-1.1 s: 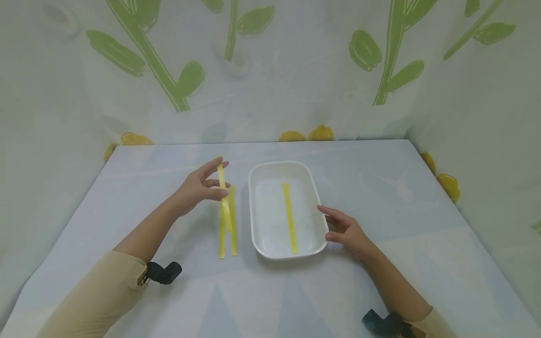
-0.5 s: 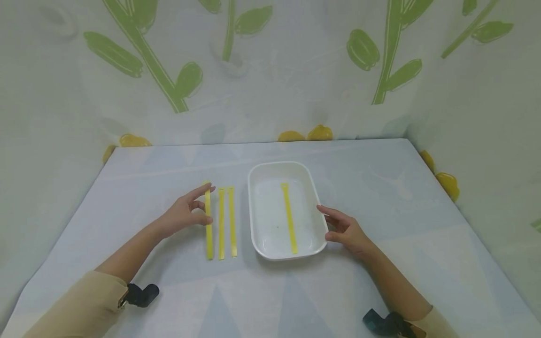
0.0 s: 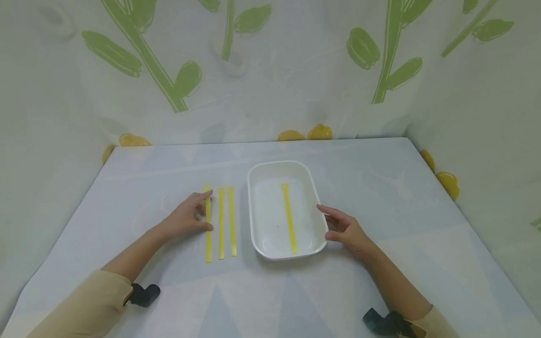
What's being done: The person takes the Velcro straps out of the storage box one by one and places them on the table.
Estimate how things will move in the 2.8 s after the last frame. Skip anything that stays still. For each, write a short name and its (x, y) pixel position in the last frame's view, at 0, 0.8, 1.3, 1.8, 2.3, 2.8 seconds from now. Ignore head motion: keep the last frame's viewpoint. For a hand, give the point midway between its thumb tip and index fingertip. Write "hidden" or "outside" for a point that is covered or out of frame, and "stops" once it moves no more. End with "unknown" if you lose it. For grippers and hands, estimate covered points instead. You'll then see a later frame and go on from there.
left hand: (210, 209) (212, 211) (215, 200) (233, 191) (259, 178) (285, 179)

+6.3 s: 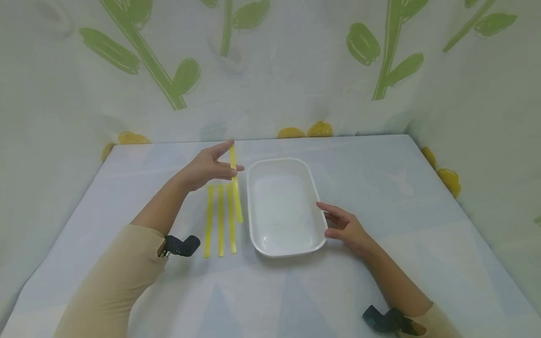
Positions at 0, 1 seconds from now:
yellow Velcro strap: (236, 183) (194, 222)
left hand: (234, 157) (196, 195)

